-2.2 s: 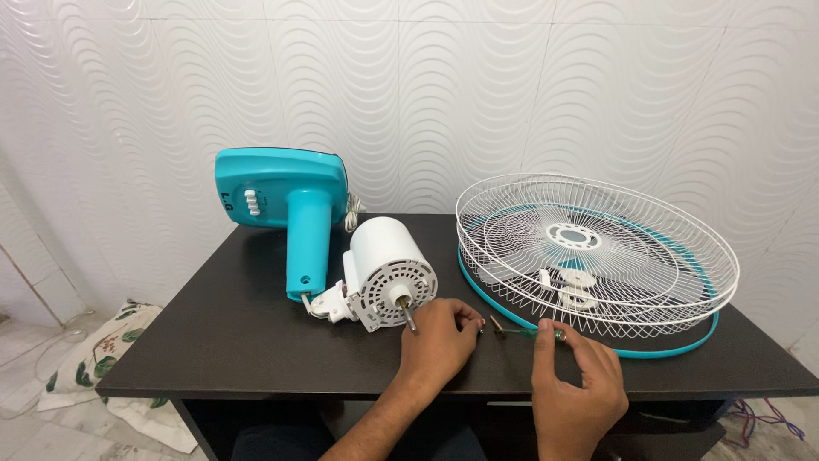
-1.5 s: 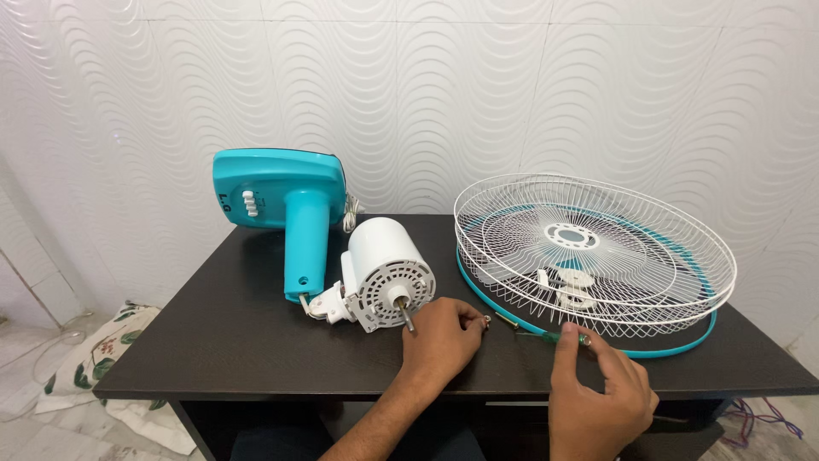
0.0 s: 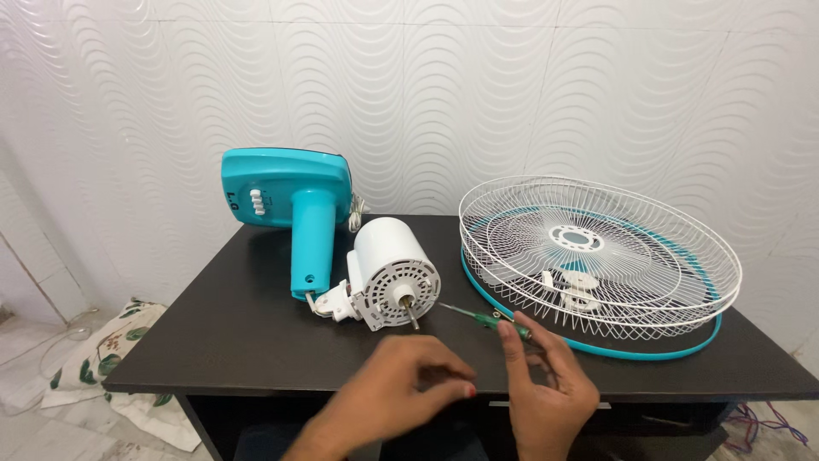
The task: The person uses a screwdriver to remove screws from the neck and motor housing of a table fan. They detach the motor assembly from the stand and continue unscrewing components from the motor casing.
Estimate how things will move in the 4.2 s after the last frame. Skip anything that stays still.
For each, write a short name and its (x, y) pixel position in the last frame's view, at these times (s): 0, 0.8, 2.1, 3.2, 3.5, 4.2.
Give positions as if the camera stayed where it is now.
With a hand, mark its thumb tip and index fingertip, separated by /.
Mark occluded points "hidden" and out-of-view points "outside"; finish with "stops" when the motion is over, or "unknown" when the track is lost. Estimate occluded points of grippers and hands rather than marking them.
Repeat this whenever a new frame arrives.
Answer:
green-handled screwdriver: (489, 321) (444, 325) (441, 324) (445, 298) (439, 303) (448, 304)
left hand: (466, 389)/(467, 378) (404, 265)/(402, 233) (386, 254)/(398, 236) (394, 254)/(395, 233) stops
right hand: (506, 329)/(517, 314) (450, 346)/(463, 326) (448, 350)/(455, 328) (454, 311)/(465, 306) (446, 319)/(452, 319) (455, 322)/(463, 306)

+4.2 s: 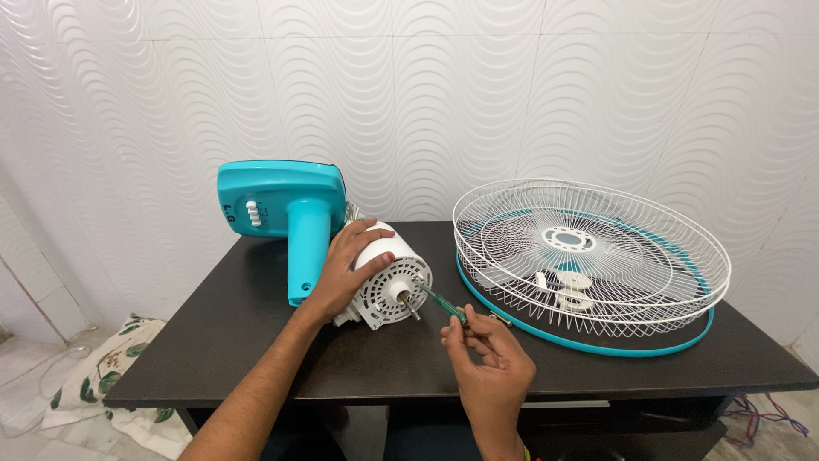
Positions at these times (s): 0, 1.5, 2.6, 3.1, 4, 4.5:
green-handled screwdriver: (447, 306) (452, 302) (371, 347) (403, 350) (456, 354) (458, 330)
right hand: (453, 323)/(461, 307) (462, 316)/(468, 311) (403, 368)/(393, 345) (324, 395)/(329, 347) (445, 373)/(444, 336) (462, 342)/(471, 337)

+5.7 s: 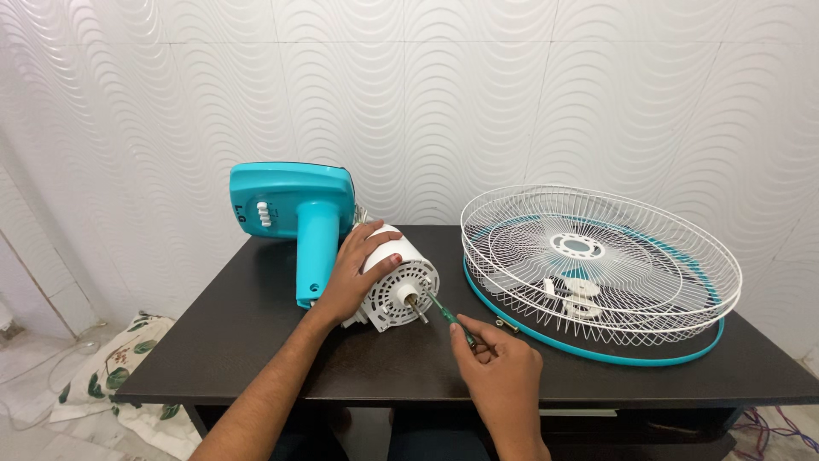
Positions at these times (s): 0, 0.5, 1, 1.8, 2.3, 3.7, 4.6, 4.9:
right hand: (454, 331)/(462, 323) (455, 330)/(465, 321) (451, 330)/(459, 321) (453, 332)/(459, 320) (450, 334)/(458, 321) (455, 313)/(466, 306) (463, 317)/(469, 320) (460, 322)/(464, 318)

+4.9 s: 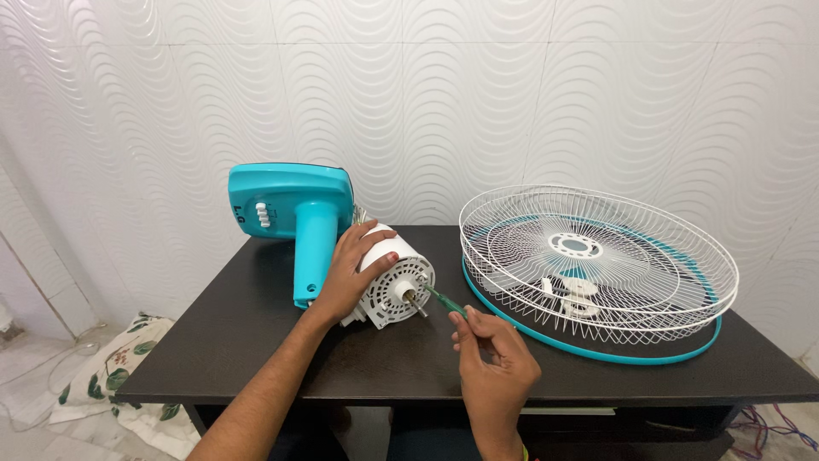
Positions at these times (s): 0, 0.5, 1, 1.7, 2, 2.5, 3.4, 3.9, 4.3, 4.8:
right hand: (458, 320)/(462, 317) (459, 316)/(470, 305) (469, 310)/(476, 307) (470, 313)/(472, 311) (471, 314)/(475, 301) (471, 311)/(480, 297) (464, 314)/(467, 305) (465, 315)/(477, 295) (463, 311)/(471, 297) (471, 306)/(475, 312)

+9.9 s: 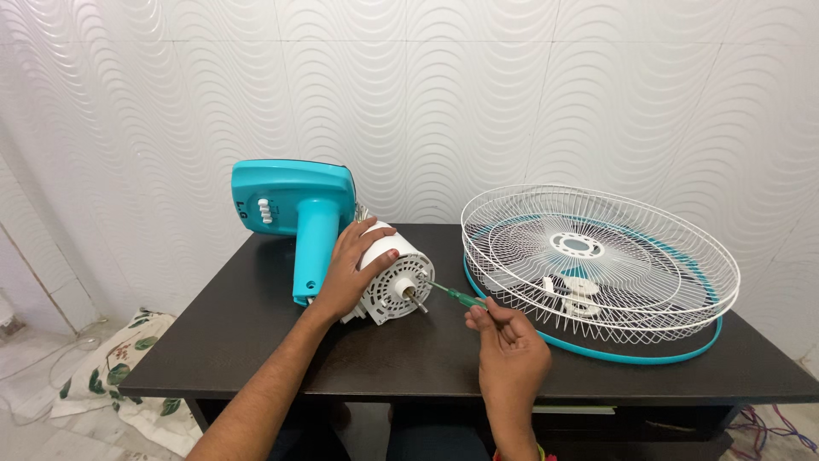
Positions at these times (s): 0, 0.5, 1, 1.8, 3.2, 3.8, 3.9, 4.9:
green-handled screwdriver: (465, 298) (463, 296) (456, 301) (458, 302) (450, 300) stops
right hand: (478, 310)/(482, 302) (474, 308)/(481, 302) (469, 314)/(468, 305) (471, 309)/(474, 311) (459, 311)/(461, 314) stops

